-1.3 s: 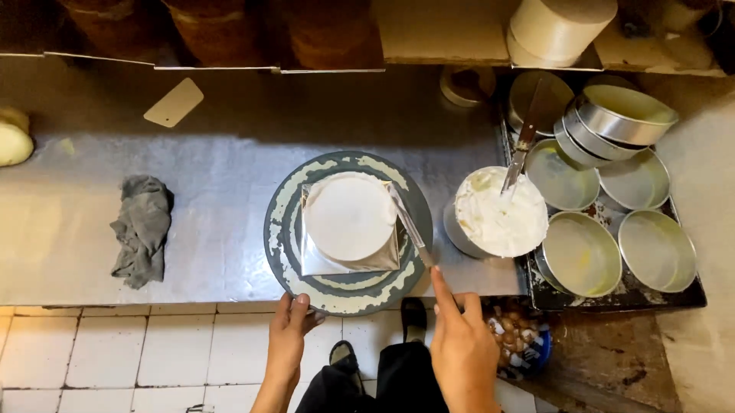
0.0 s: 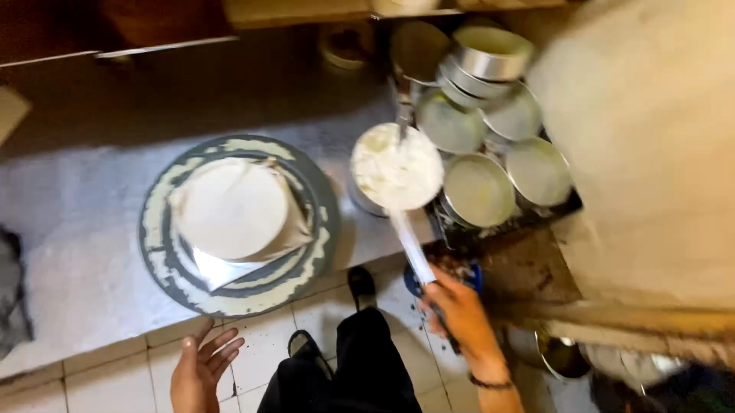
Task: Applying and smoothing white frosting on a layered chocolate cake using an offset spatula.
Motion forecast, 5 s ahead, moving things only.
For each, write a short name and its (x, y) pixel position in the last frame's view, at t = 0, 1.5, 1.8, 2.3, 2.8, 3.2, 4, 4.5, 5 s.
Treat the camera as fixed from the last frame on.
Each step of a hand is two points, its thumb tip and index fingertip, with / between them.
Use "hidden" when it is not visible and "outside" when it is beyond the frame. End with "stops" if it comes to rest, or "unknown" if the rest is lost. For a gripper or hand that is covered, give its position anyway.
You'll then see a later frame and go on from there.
black-handled metal spatula: (423, 273) (333, 225) (322, 230) (296, 250) (424, 267) (420, 221) (345, 232) (320, 236) (306, 246)
left hand: (186, 337)/(213, 324) (203, 307)/(200, 287) (205, 307)/(200, 287) (208, 309)/(206, 288) (181, 333)/(190, 317) (189, 318)/(215, 303) (197, 309)/(194, 288) (200, 314)/(197, 294) (207, 316)/(202, 294)
right hand: (433, 287)/(425, 262) (365, 276)/(346, 238) (353, 279)/(333, 240) (327, 302)/(310, 265) (428, 292)/(428, 269) (431, 268)/(424, 228) (379, 288)/(362, 250) (352, 289)/(336, 250) (341, 301)/(322, 262)

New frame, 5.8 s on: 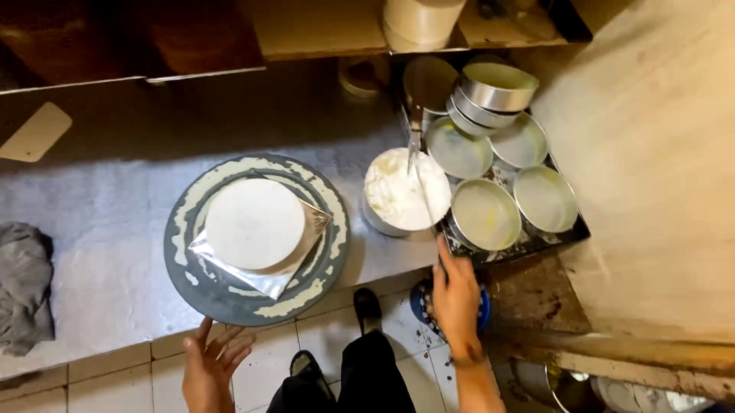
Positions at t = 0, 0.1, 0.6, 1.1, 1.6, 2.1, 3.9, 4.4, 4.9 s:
black-handled metal spatula: (434, 227) (434, 224) (451, 284) (340, 241) (326, 249) (412, 264) hidden hidden (368, 256)
crumpled grey cloth: (25, 287) (25, 287) (25, 287) (25, 287) (25, 287) (25, 287) (132, 346) (220, 342) (303, 338)
left hand: (185, 336)/(210, 320) (197, 329)/(226, 313) (197, 305)/(206, 291) (210, 314)/(206, 296) (217, 319)/(214, 295) (190, 336)/(204, 316) (149, 409)/(143, 402) unknown
right hand: (437, 270)/(437, 243) (446, 276)/(441, 240) (477, 353)/(467, 318) (372, 301)/(353, 260) (354, 304)/(334, 265) (441, 311)/(429, 281) unknown

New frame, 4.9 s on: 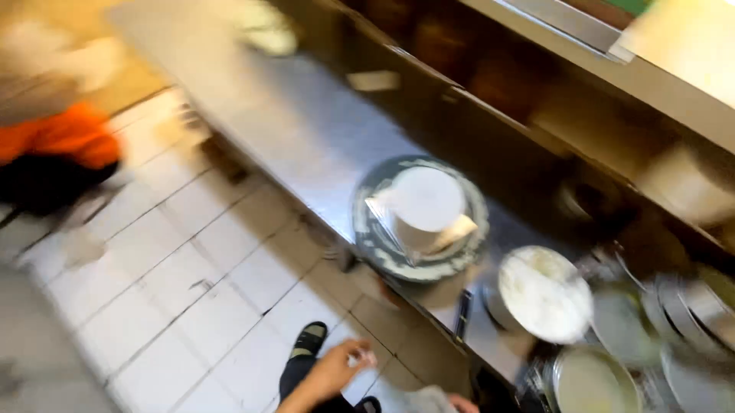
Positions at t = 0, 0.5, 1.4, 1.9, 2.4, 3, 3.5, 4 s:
crumpled grey cloth: (372, 291) (426, 351) (420, 244) (383, 234) (425, 248) (386, 228) (416, 239) (416, 240)
left hand: (371, 357)/(369, 348) (376, 223)/(379, 221) (386, 206)/(380, 199) (383, 235)/(384, 233) (378, 208)/(378, 206) (383, 239)/(380, 235) (379, 224)/(378, 222) (366, 247)/(376, 249)

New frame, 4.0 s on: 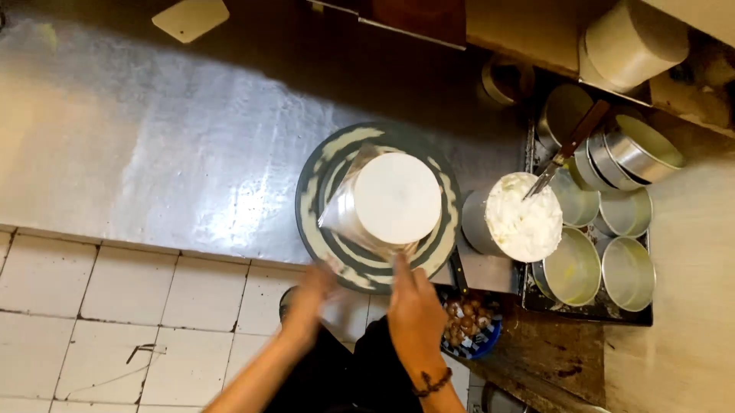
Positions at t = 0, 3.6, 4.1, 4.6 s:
round white frosted cake on foil board: (394, 200) (432, 221) (538, 61) (537, 42)
worn grey cake turntable: (378, 208) (341, 198) stops
crumpled grey cloth: (399, 264) (227, 181) stops
left hand: (332, 277)/(337, 263) (385, 226)/(384, 197) (473, 83)/(478, 73) (517, 86)/(499, 79)
right hand: (395, 276)/(400, 251) (472, 274)/(467, 236) (548, 126)/(547, 104) (577, 83)/(563, 85)

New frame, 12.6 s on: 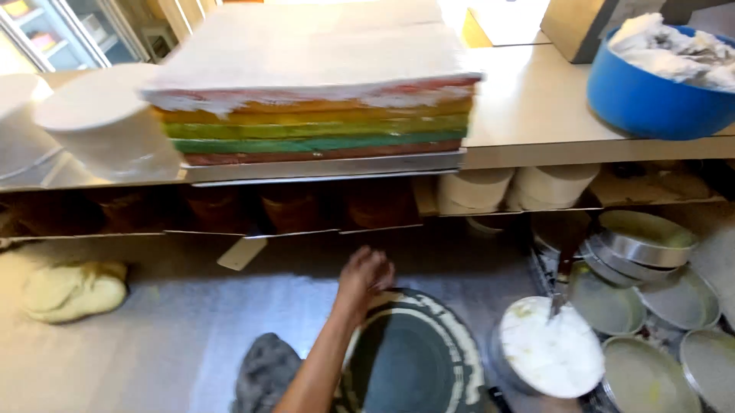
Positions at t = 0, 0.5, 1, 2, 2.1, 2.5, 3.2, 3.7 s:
round chocolate cake on foil board: (380, 203) (386, 201) (408, 310) (410, 361) (413, 369) stops
wooden-handled offset spatula: (563, 275) (563, 275) (563, 275) (563, 275) (563, 275) (563, 275) (586, 302) (556, 321)
left hand: (382, 257)/(372, 252) (381, 219)/(374, 217) (402, 357)/(399, 349) (359, 325)/(360, 321) (361, 331)/(363, 328) (348, 335)/(351, 321) outside/(509, 387) (537, 383)/(516, 358)

